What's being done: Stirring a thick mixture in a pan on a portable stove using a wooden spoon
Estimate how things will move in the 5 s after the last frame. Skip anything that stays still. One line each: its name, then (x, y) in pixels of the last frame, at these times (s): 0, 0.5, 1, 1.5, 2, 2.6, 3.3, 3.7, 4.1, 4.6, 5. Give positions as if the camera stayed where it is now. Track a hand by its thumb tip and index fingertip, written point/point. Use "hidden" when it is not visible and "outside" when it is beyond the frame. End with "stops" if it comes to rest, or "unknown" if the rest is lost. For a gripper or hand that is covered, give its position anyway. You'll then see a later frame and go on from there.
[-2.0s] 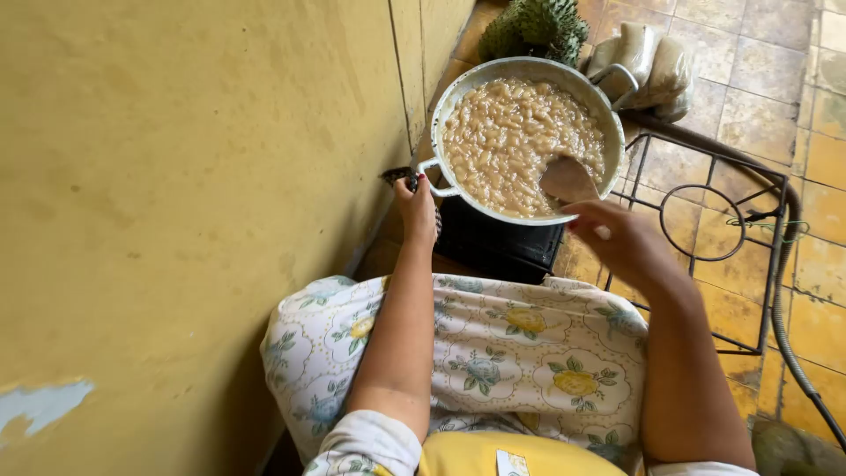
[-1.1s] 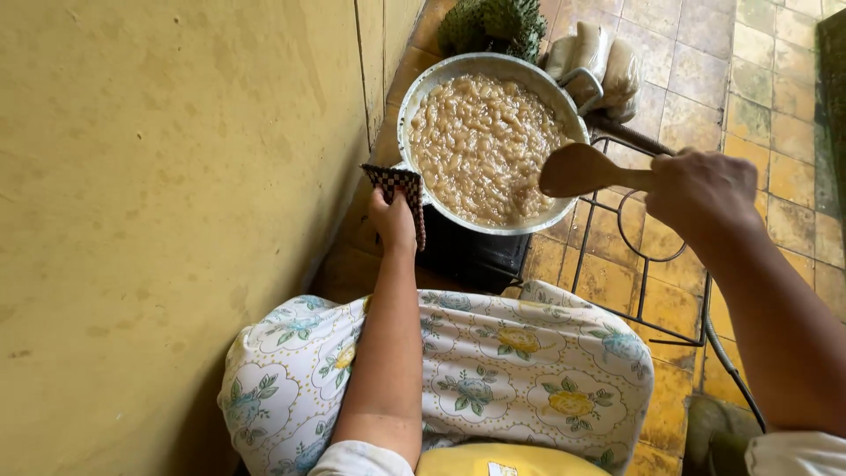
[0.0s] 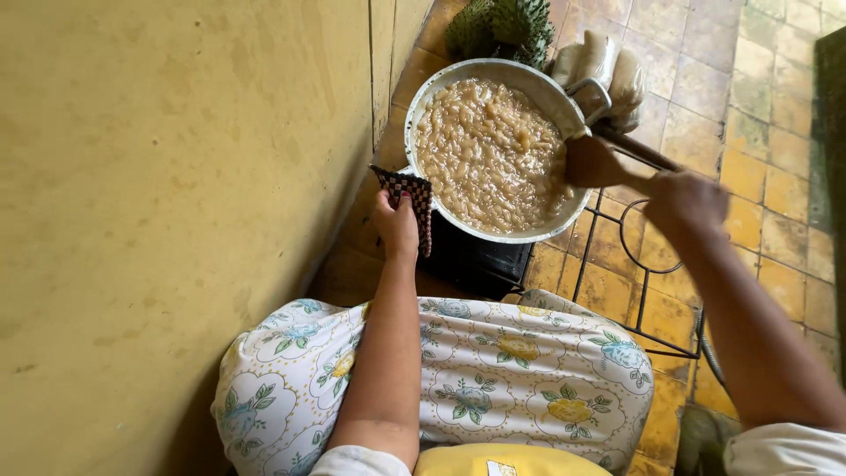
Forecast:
wooden spoon: (612, 172) (622, 183) (633, 188) (601, 190) (540, 186) (485, 190) (451, 168) (451, 181) (508, 148) (622, 203) (580, 136)
right hand: (649, 200)/(649, 183) (671, 198)/(656, 195) (666, 194)/(710, 216) (670, 195)/(668, 201) (612, 223)/(604, 225) (542, 223)/(536, 220) (480, 200)/(481, 208) (473, 212)/(469, 217) (525, 164)/(526, 174) (670, 225)/(683, 245) (610, 161)/(615, 151)

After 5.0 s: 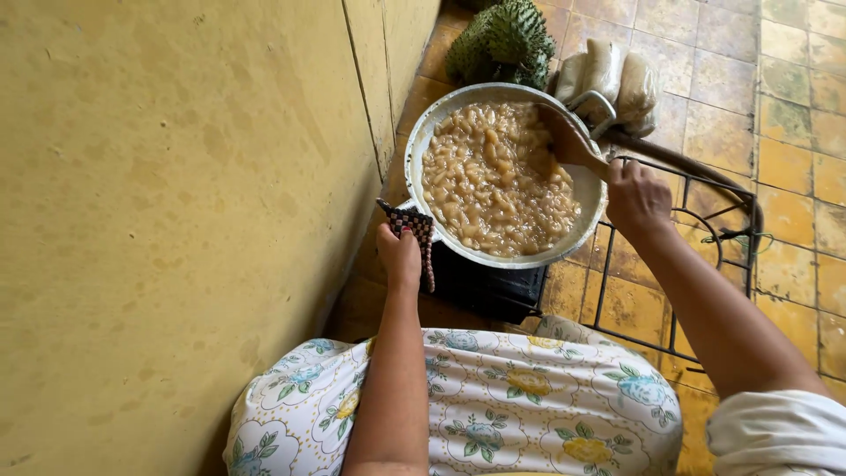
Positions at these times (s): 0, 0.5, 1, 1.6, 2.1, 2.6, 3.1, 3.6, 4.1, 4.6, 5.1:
wooden spoon: (584, 152) (584, 119) (553, 100) (545, 168) (620, 184) (544, 179) (618, 200) (516, 216) (562, 167) (578, 207) (573, 187)
right hand: (617, 176)/(622, 165) (648, 135)/(636, 126) (612, 87)/(610, 79) (588, 143)/(575, 144) (678, 203)/(695, 214) (580, 208)/(577, 184) (666, 238)/(675, 225) (521, 234)/(539, 229) (592, 198)/(592, 197) (628, 220)/(631, 222) (594, 206)/(607, 215)

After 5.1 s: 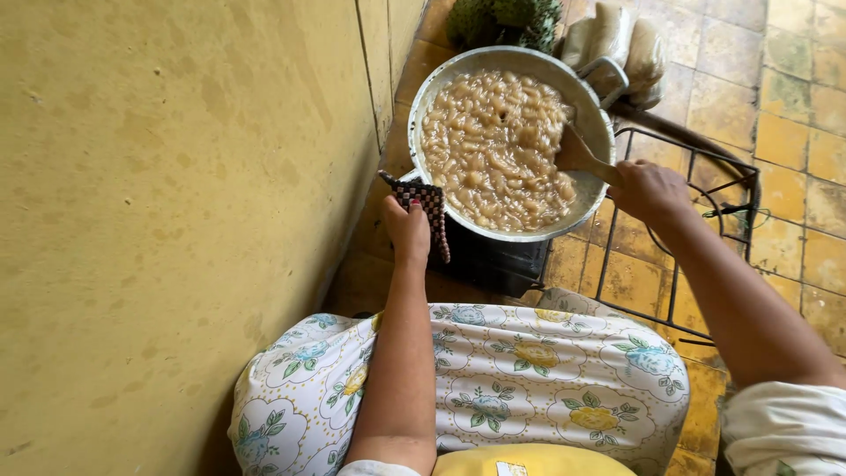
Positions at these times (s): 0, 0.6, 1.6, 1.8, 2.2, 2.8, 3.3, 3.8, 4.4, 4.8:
wooden spoon: (586, 159) (604, 141) (550, 147) (624, 135) (582, 205) (516, 150) (550, 159) (590, 157) (602, 210) (495, 195)
right hand: (607, 178)/(620, 187) (664, 148)/(678, 156) (615, 172)/(613, 152) (683, 159)/(687, 149) (619, 234)/(621, 225) (539, 175)/(540, 186) (579, 196)/(591, 198) (643, 183)/(642, 161) (680, 207)/(682, 212) (532, 222)/(531, 236)

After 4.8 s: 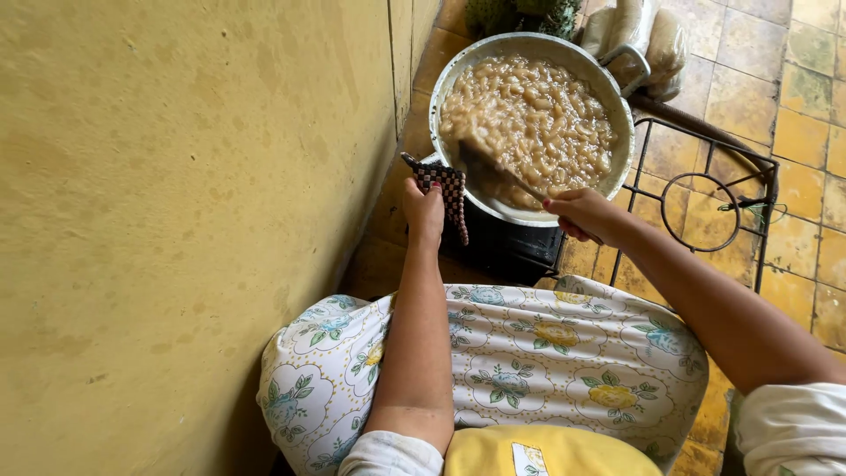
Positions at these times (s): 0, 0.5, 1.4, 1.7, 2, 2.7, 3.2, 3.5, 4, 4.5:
wooden spoon: (512, 180) (593, 191) (536, 115) (548, 181) (582, 207) (646, 161) (606, 118) (625, 95) (584, 129) (578, 141)
checkered pot holder cloth: (443, 182) (443, 182) (444, 183) (447, 182) (442, 182) (439, 182) (434, 185) stops
left hand: (434, 189)/(429, 186) (437, 185)/(417, 179) (436, 186)/(421, 180) (439, 184)/(422, 178) (432, 191)/(429, 184) (430, 191)/(428, 184) (426, 191)/(432, 181) (417, 189)/(422, 175) (416, 191)/(418, 179) (427, 189)/(413, 179)
right hand: (547, 207)/(546, 222) (655, 206)/(645, 209) (549, 141)/(543, 156) (593, 194)/(605, 224) (639, 216)/(663, 236) (697, 181)/(706, 201) (652, 140)/(665, 138) (677, 109)/(682, 118) (645, 141)/(636, 124) (613, 174)/(612, 158)

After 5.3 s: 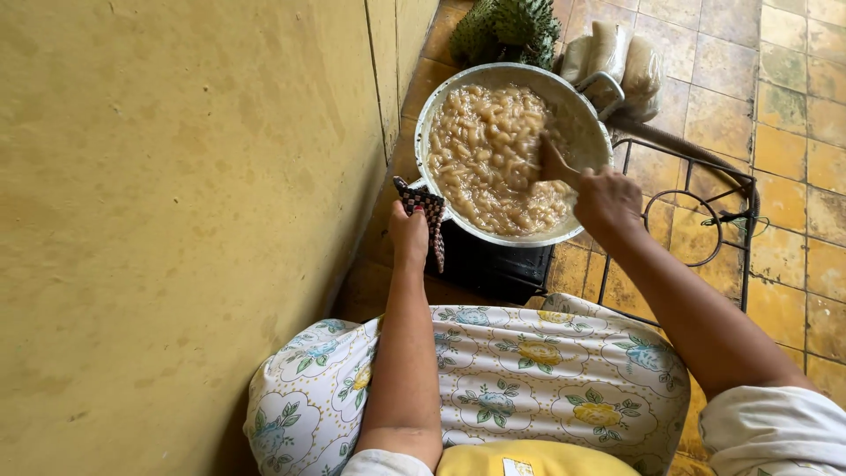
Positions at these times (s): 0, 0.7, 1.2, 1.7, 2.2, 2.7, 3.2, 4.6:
wooden spoon: (559, 168) (585, 212) (512, 170) (587, 136) (609, 186) (525, 212) (511, 152) (547, 150)
right hand: (585, 200)/(591, 189) (622, 235)/(630, 237) (532, 190)/(532, 191) (611, 175)/(611, 172) (674, 187)/(680, 187) (550, 233)/(549, 226) (527, 177)/(529, 177) (574, 163)/(577, 164)

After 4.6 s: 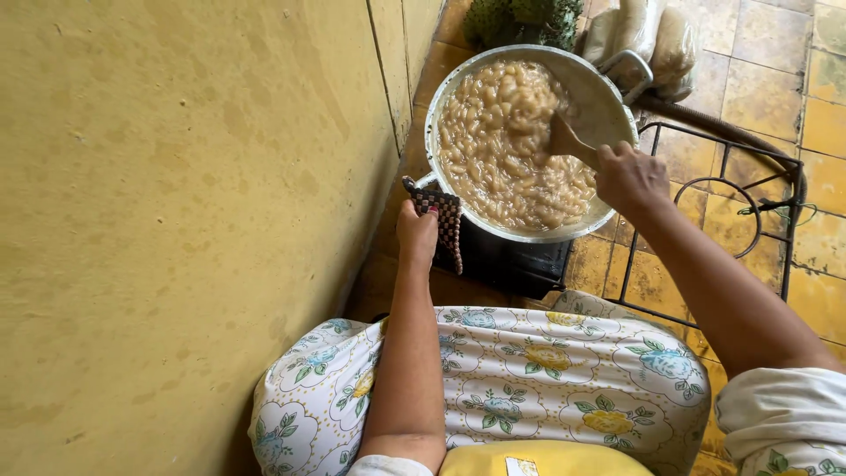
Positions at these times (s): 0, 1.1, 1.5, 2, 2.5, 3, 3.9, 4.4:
wooden spoon: (575, 145) (566, 153) (616, 133) (585, 196) (547, 147) (574, 163) (525, 203) (551, 145)
right hand: (604, 160)/(607, 160) (587, 185)/(594, 172) (683, 168)/(679, 140) (606, 219)/(616, 214) (569, 169)/(566, 183) (612, 195)/(615, 202) (540, 232)/(555, 233) (571, 163)/(567, 174)

